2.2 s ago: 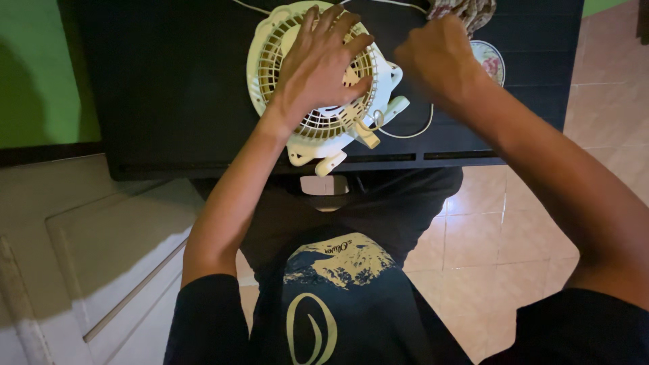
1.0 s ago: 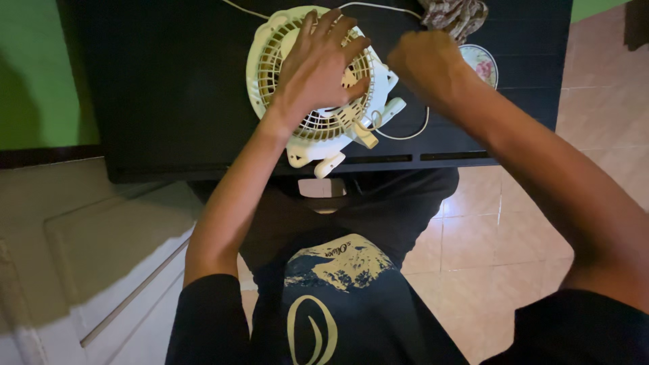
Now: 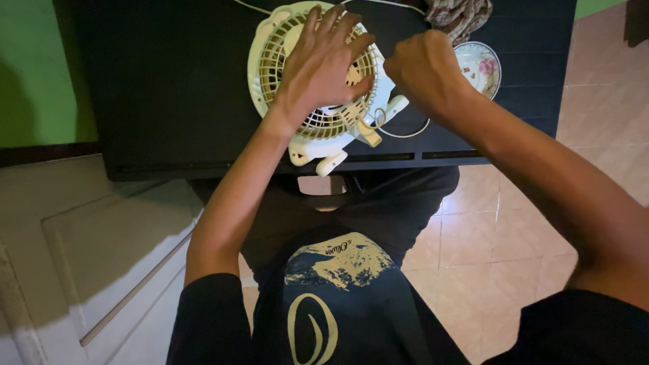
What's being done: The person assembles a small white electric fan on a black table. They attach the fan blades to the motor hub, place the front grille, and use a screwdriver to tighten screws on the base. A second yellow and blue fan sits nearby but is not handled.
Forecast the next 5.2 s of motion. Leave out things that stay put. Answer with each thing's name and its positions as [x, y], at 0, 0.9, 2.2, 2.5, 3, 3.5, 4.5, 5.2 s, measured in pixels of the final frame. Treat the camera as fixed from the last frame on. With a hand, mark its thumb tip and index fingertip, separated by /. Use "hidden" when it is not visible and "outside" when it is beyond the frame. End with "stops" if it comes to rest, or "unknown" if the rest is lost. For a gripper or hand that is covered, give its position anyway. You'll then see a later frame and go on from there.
small white electric fan: [318, 79] [321, 80] [320, 81] [321, 79] [318, 89] [320, 78] [307, 44] [315, 52]
screwdriver: hidden hidden hidden hidden [397, 63] [424, 90] [403, 121] [377, 119]
left hand: [369, 75]/[369, 35] [372, 76]/[370, 36] [374, 74]/[372, 34] [373, 73]/[372, 33] [371, 76]/[362, 33] [338, 31]/[325, 29] [329, 126]/[318, 112] [338, 126]/[336, 116]
right hand: [405, 72]/[407, 74] [409, 60]/[407, 53] [405, 74]/[407, 69] [405, 76]/[407, 69] [410, 62]/[412, 57] [424, 95]/[424, 107] [410, 129]/[409, 119] [379, 126]/[387, 127]

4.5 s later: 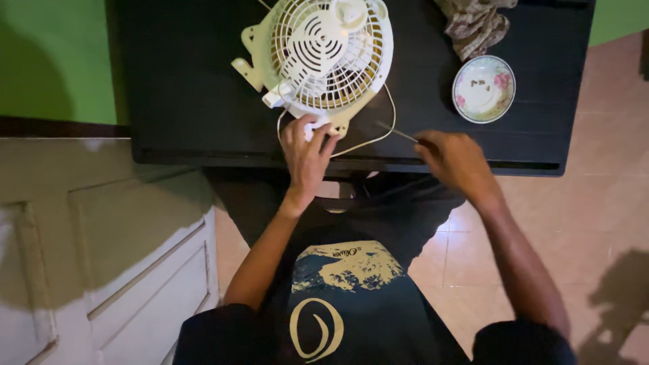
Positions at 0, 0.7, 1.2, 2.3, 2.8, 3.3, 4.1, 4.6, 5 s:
small white electric fan: [320, 56] [328, 64] [327, 65] [326, 66] [329, 65] [329, 66] [324, 69] stops
screwdriver: [414, 140] [387, 137] [376, 141] [361, 134] [368, 133] [365, 130] [358, 131] [363, 131] hidden
left hand: [338, 139]/[328, 125] [347, 140]/[346, 130] [348, 141]/[347, 131] [347, 139]/[347, 131] [350, 140]/[350, 131] [355, 140]/[352, 128] [351, 134]/[353, 127] [351, 133]/[353, 127] [357, 145]/[352, 129]
right hand: [421, 148]/[420, 138] [389, 144]/[397, 145] [388, 151]/[389, 150] [370, 143]/[374, 143] [385, 146]/[387, 145] [379, 131]/[382, 125] [369, 145]/[373, 142] [376, 142]/[380, 141] [372, 143]/[372, 136]

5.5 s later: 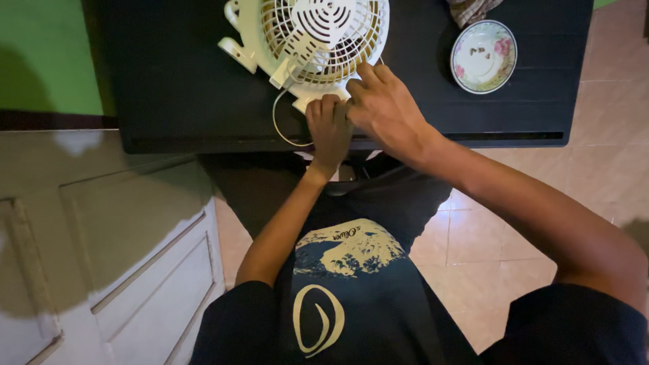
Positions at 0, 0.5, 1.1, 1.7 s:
right hand: [358, 111]/[352, 103] [357, 110]/[362, 108] [367, 120]/[357, 114] [380, 122]/[377, 115]

